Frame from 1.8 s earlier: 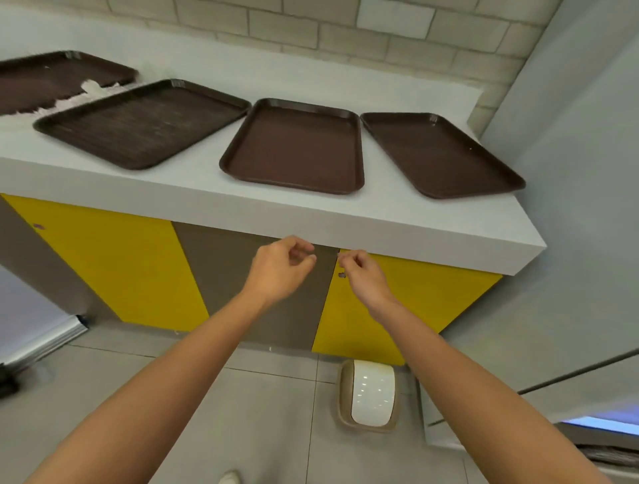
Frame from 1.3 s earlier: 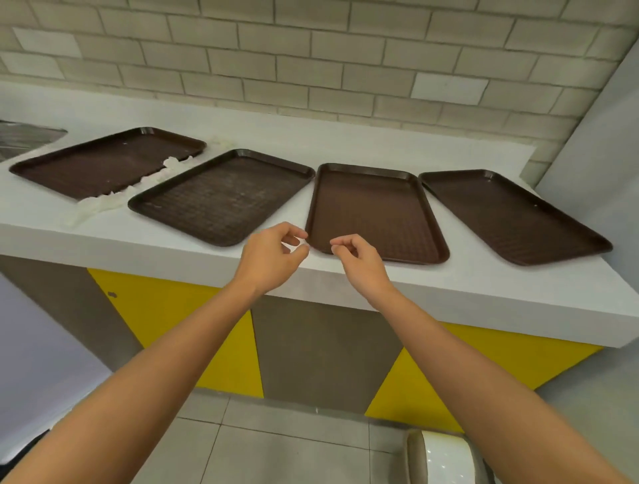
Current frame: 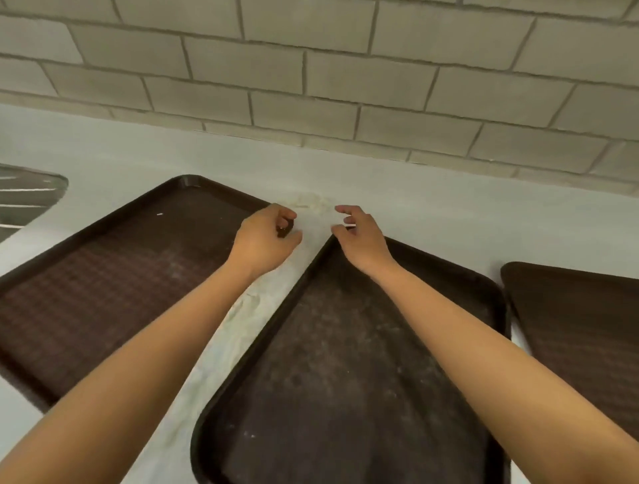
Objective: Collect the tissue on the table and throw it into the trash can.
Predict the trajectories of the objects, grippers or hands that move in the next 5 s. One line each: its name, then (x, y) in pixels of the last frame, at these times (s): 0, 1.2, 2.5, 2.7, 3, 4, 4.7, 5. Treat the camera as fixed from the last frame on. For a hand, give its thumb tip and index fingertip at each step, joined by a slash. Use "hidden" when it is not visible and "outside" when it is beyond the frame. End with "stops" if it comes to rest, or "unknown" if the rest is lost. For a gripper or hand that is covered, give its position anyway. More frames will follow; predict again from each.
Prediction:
small crumpled white tissue: (312, 207) (304, 204) (310, 267) (327, 276) (356, 287) outside outside outside
small crumpled white tissue: (248, 302) (248, 302) (276, 270) (285, 272) (297, 280) outside outside outside
left hand: (300, 229)/(294, 213) (290, 229)/(289, 217) (277, 263)/(269, 259) (287, 245)/(269, 263) (300, 258)/(286, 280) outside outside outside
right hand: (334, 222)/(335, 205) (320, 206)/(308, 193) (313, 251)/(319, 262) (322, 259)/(331, 266) (348, 275)/(353, 283) outside outside outside

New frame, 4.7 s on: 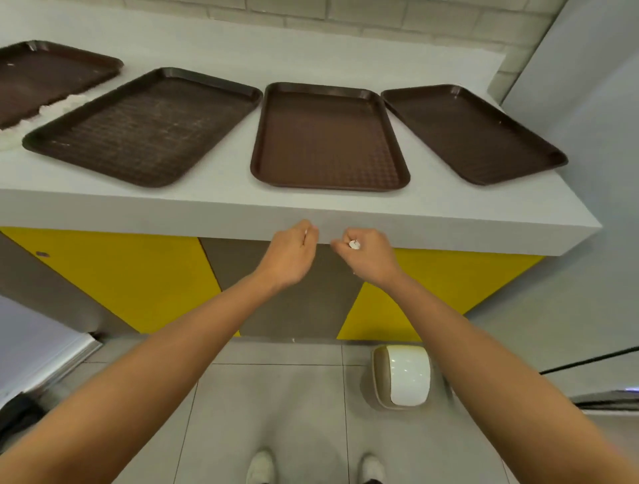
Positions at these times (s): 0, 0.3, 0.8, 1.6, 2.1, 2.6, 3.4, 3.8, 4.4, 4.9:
small crumpled white tissue: (354, 245) (432, 313) (468, 374) (410, 400) (414, 391) hidden hidden hidden hidden hidden
small crumpled white tissue: (305, 236) (382, 289) (392, 340) (401, 388) hidden hidden hidden hidden hidden hidden
white trash can swing lid: (407, 375) (407, 375) (407, 375) (410, 362) (409, 358) (411, 357) (407, 380) stops
left hand: (314, 222)/(311, 245) (396, 281)/(394, 292) (424, 346)/(421, 352) (395, 399)/(402, 386) (408, 398)/(402, 381) (407, 387)/(409, 380) (423, 355)/(419, 345) (420, 327)/(412, 313) (273, 277)/(264, 263) (127, 213)/(119, 196)
right hand: (334, 241)/(348, 255) (406, 312)/(427, 323) (463, 369)/(459, 366) (412, 394)/(410, 393) (413, 383)/(408, 383) (413, 386)/(412, 382) (431, 349)/(424, 346) (420, 319)/(414, 306) (295, 263)/(293, 250) (160, 200)/(161, 187)

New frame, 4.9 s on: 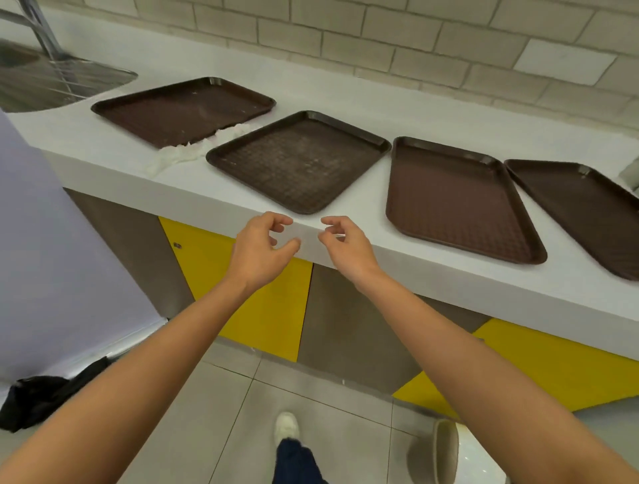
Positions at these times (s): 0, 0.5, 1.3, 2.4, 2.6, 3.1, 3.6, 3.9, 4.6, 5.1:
crumpled white tissue: (174, 156) (174, 156) (148, 164) (189, 123) (197, 122) (216, 128) (265, 155) (315, 189) (463, 316) (519, 361)
crumpled white tissue: (230, 134) (230, 134) (230, 134) (223, 119) (230, 123) (255, 139) (302, 162) (351, 197) (508, 344) (557, 396)
left hand: (297, 235)/(291, 218) (215, 160)/(204, 147) (193, 153)/(190, 153) (199, 116)/(187, 125) (207, 113)/(197, 126) (236, 108)/(220, 122) (290, 126)/(278, 144) (338, 166)/(322, 175) (503, 300)/(486, 299) (567, 356)/(551, 357)
right hand: (322, 228)/(320, 216) (254, 149)/(252, 142) (223, 123)/(224, 118) (227, 106)/(234, 120) (235, 107)/(238, 120) (259, 121)/(258, 129) (305, 138)/(304, 155) (362, 175)/(367, 180) (522, 316)/(535, 332) (557, 362)/(567, 365)

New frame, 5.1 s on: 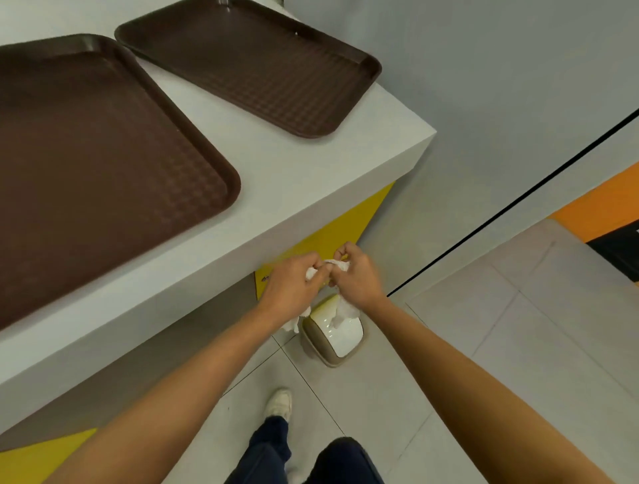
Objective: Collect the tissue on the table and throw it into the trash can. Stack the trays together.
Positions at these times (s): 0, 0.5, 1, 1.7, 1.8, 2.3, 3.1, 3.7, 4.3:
crumpled white tissue: (301, 309) (326, 320) (336, 330) (344, 338) (345, 339) (334, 338) (340, 346) stops
crumpled white tissue: (344, 299) (373, 305) (385, 321) (352, 334) (351, 332) (345, 333) (355, 342) stops
white trash can swing lid: (338, 326) (338, 326) (338, 326) (329, 317) (327, 314) stops
left hand: (328, 265)/(319, 279) (341, 275)/(342, 287) (342, 332)/(342, 313) (343, 343)/(345, 329) (344, 343)/(346, 330) (346, 350)/(340, 339) (350, 334)/(342, 325) (363, 308)/(349, 293) (282, 251)/(252, 226)
right hand: (327, 265)/(335, 263) (353, 264)/(362, 284) (370, 300)/(372, 303) (349, 341)/(347, 335) (346, 339)/(346, 336) (344, 336)/(341, 336) (354, 328)/(350, 330) (361, 282)/(353, 280) (310, 190)/(300, 192)

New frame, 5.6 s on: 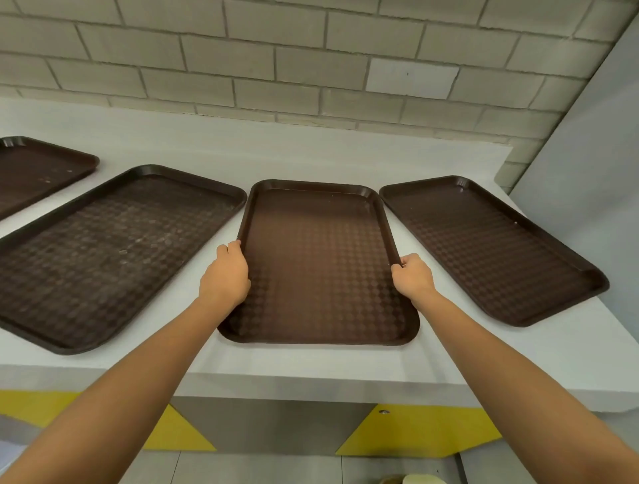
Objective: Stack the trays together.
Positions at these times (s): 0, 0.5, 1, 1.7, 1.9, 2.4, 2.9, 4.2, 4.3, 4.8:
clean brown tray: (318, 259) (319, 256) (267, 241) (117, 245) (106, 248) (102, 253) (114, 251) (207, 247) (203, 248) (210, 244)
left hand: (239, 270)/(235, 241) (240, 258)/(232, 248) (182, 235)/(171, 222) (36, 214)/(39, 204) (32, 216)/(36, 206) (38, 223)/(44, 216) (44, 223)/(54, 207) (131, 230)/(129, 218) (132, 223)/(126, 210) (69, 195)/(62, 181)
right hand: (396, 264)/(395, 268) (399, 256)/(403, 258) (349, 235)/(352, 238) (208, 239)/(227, 234) (191, 244)/(213, 235) (177, 247)/(200, 235) (195, 249)/(217, 235) (275, 230)/(290, 214) (257, 222)/(270, 202) (138, 200)/(148, 182)

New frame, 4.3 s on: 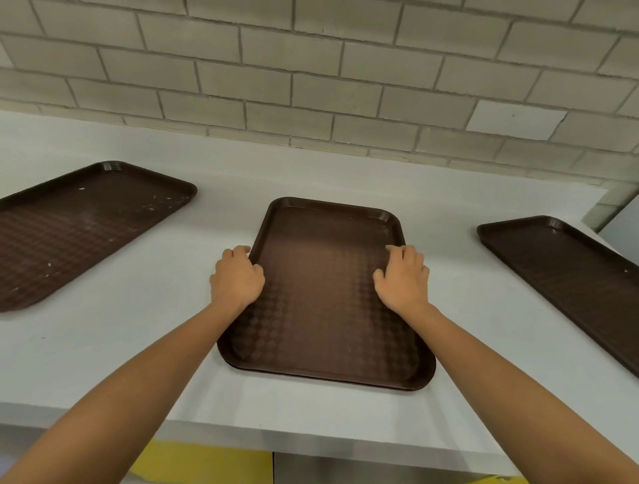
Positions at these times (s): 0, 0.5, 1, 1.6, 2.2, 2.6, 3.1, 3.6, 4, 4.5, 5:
brown tray with white crumbs: (78, 230) (78, 230) (78, 230) (72, 240) (177, 231) (272, 236) (326, 259) (331, 276) (329, 281) stops
left hand: (255, 260)/(245, 246) (200, 230)/(191, 216) (96, 229)/(102, 217) (82, 229)/(89, 216) (144, 206)/(140, 190) (198, 213)/(186, 193) (246, 233)/(246, 214) (257, 245)/(253, 227) (258, 251)/(251, 233) (260, 261)/(253, 237) (300, 240)/(299, 207)
right hand: (381, 264)/(390, 244) (266, 238)/(271, 219) (141, 240)/(148, 242) (116, 236)/(133, 239) (225, 207)/(238, 195) (336, 208)/(341, 198) (403, 247)/(404, 238) (407, 269)/(406, 261) (408, 275)/(406, 264) (409, 281)/(414, 261) (417, 269)/(424, 252)

